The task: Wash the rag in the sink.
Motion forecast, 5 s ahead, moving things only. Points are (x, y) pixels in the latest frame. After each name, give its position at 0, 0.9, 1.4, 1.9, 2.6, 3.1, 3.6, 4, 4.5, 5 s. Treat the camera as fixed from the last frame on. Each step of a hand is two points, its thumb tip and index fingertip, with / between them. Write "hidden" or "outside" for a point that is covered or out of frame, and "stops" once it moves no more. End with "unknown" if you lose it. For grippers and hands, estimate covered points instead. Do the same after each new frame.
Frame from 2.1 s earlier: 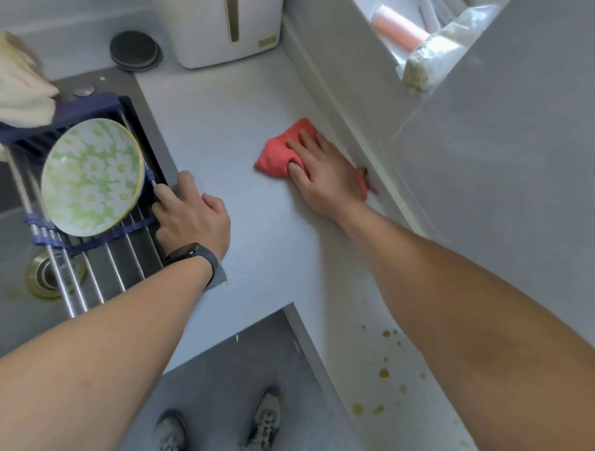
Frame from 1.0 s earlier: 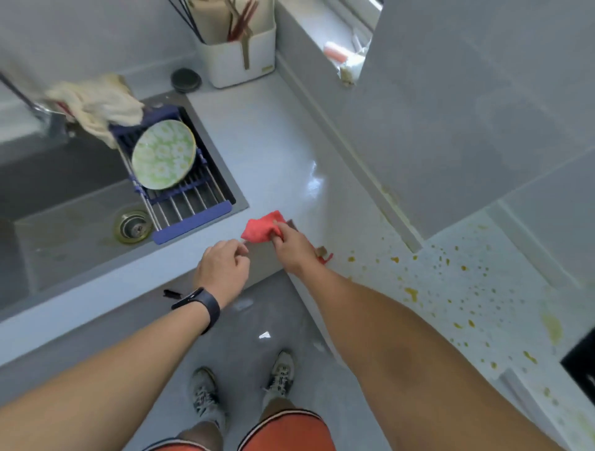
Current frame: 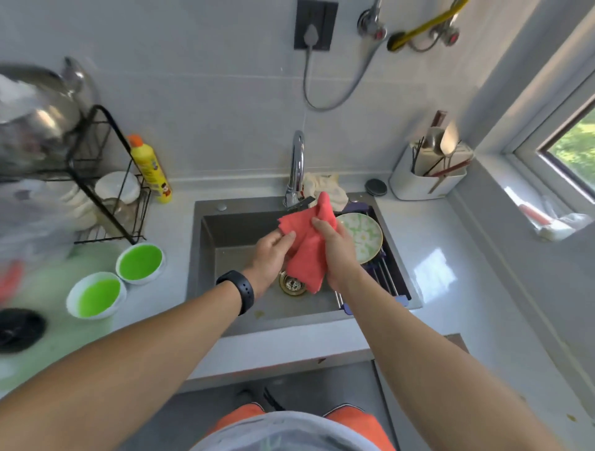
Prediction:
red cleaning rag: (307, 244) (287, 224) (297, 224) (292, 218) (288, 241) (288, 236) (290, 239) (281, 253) (288, 251) (285, 255)
left hand: (293, 235)/(301, 232) (280, 215)/(286, 220) (279, 224)/(283, 226) (233, 207)/(235, 212) (246, 232)/(236, 230) (244, 245)/(241, 246) (270, 246)/(283, 245) (284, 245)/(283, 248) (281, 251)/(279, 243) (301, 262)/(296, 265)
right hand: (311, 224)/(310, 222) (287, 224)/(285, 218) (311, 203)/(303, 206) (342, 184)/(339, 190) (334, 224)/(336, 205) (334, 220)/(329, 220) (303, 219)/(302, 213) (304, 252)/(288, 225) (302, 253)/(301, 255) (289, 254)/(271, 226)

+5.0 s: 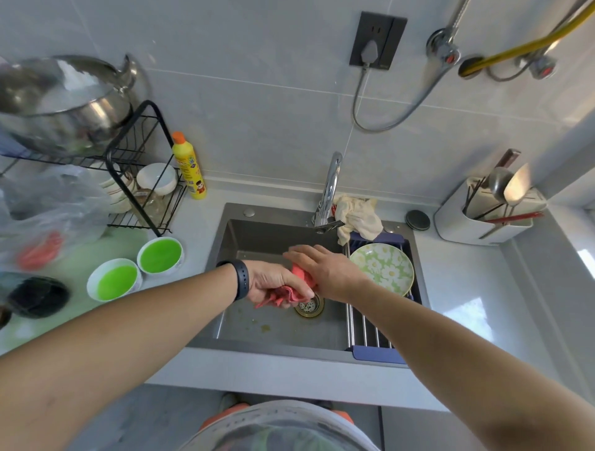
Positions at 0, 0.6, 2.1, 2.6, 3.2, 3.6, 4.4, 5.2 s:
red cleaning rag: (296, 286) (303, 251) (304, 250) (313, 254) (319, 248) (317, 253) (324, 234) (302, 264)
left hand: (311, 299)/(304, 301) (297, 263)/(294, 261) (299, 270)/(294, 270) (309, 251)/(305, 248) (318, 239)/(320, 231) (307, 260)/(308, 243) (313, 230)/(317, 232) (298, 225)/(296, 227)
right hand: (302, 283)/(288, 250) (310, 271)/(316, 231) (315, 281)/(313, 236) (310, 264)/(322, 263) (309, 270)/(328, 267) (311, 268)/(317, 249) (327, 235)/(331, 229) (305, 250)/(305, 250)

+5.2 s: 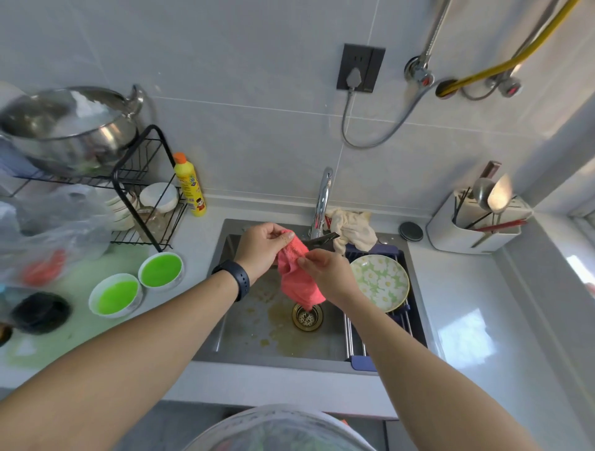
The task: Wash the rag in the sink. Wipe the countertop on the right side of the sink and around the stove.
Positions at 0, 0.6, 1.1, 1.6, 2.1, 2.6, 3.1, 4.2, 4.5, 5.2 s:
red cleaning rag: (297, 272) (289, 267) (312, 287) (324, 259) (324, 274) (333, 275) (359, 280) (426, 385) outside outside
left hand: (292, 235)/(291, 236) (296, 235)/(305, 243) (311, 263)/(310, 248) (305, 236)/(320, 255) (311, 260)/(306, 246) (305, 276)/(308, 254) (327, 260)/(334, 248) (402, 336)/(397, 341) (468, 408)/(461, 413) outside
right hand: (300, 259)/(300, 259) (305, 252)/(309, 227) (324, 245)/(322, 252) (350, 226)/(330, 228) (350, 265)/(358, 243) (366, 284)/(370, 244) (405, 279)/(399, 263) (501, 397)/(490, 378) outside outside

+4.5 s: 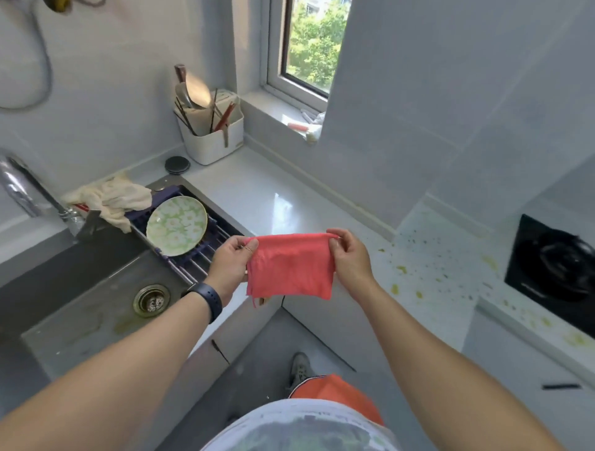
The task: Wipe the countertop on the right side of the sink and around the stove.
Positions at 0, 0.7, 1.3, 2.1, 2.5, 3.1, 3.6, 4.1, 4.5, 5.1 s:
red cleaning rag: (291, 266) (350, 248) (369, 203) (351, 208) (368, 219) (383, 232) (378, 236) (360, 233) (354, 246) (375, 225)
left hand: (256, 241)/(256, 248) (329, 220)/(328, 227) (351, 184)/(337, 182) (321, 214)/(325, 215) (352, 221)/(351, 227) (341, 233)/(343, 236) (323, 240)/(325, 241) (345, 238)/(349, 230) (367, 221)/(357, 226) (372, 206)/(380, 209)
right hand: (333, 239)/(325, 232) (381, 247)/(377, 240) (394, 209)/(401, 208) (351, 216)/(351, 202) (366, 233)/(366, 217) (391, 227)/(386, 231) (390, 229)/(388, 228) (379, 221)/(373, 219) (372, 237)/(364, 234) (407, 228)/(376, 244)

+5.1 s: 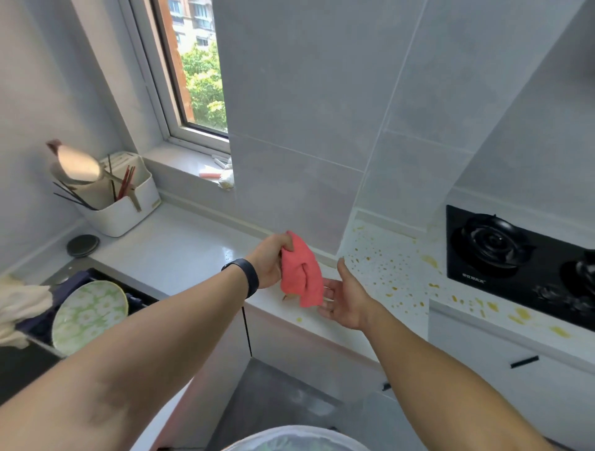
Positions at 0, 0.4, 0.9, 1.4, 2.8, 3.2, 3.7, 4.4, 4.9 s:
red cleaning rag: (300, 271) (305, 259) (311, 241) (288, 278) (237, 247) (297, 282) (292, 292) (315, 279) (275, 266)
left hand: (293, 251)/(301, 252) (283, 242)/(269, 238) (281, 224)/(285, 214) (267, 245)/(268, 242) (225, 281)/(220, 261) (226, 283)/(225, 274) stops
right hand: (337, 261)/(312, 284) (330, 247)/(335, 236) (347, 228)/(346, 228) (327, 266)/(322, 270) (226, 253)/(223, 240) (282, 284)/(288, 268) (277, 298)/(279, 279) (301, 281)/(306, 263) (259, 267)/(266, 250)

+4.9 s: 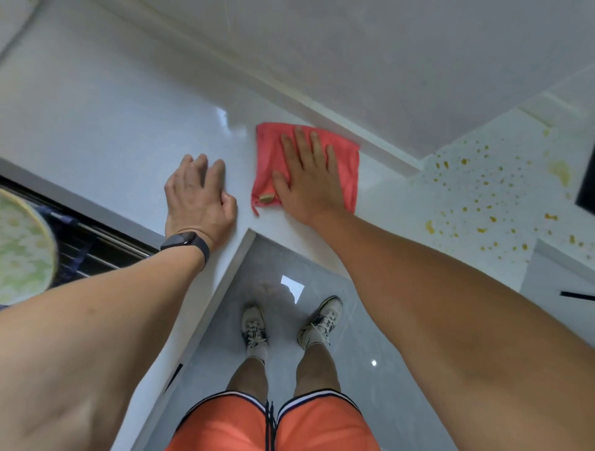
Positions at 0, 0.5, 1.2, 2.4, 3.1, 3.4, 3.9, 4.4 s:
red cleaning rag: (306, 168) (375, 206) (346, 238) (447, 262) (398, 210) (440, 255) (456, 183) (472, 115)
left hand: (223, 199)/(217, 171) (224, 198)/(218, 173) (295, 205)/(289, 178) (350, 223)/(338, 209) (351, 210)/(336, 203) (352, 221)/(340, 206) (354, 220)/(339, 204) (351, 218)/(336, 201)
right hand: (279, 170)/(290, 134) (348, 203)/(367, 172) (326, 238)/(332, 206) (429, 267)/(426, 234) (385, 221)/(372, 193) (424, 256)/(423, 224) (437, 177)/(445, 148) (453, 109)/(467, 81)

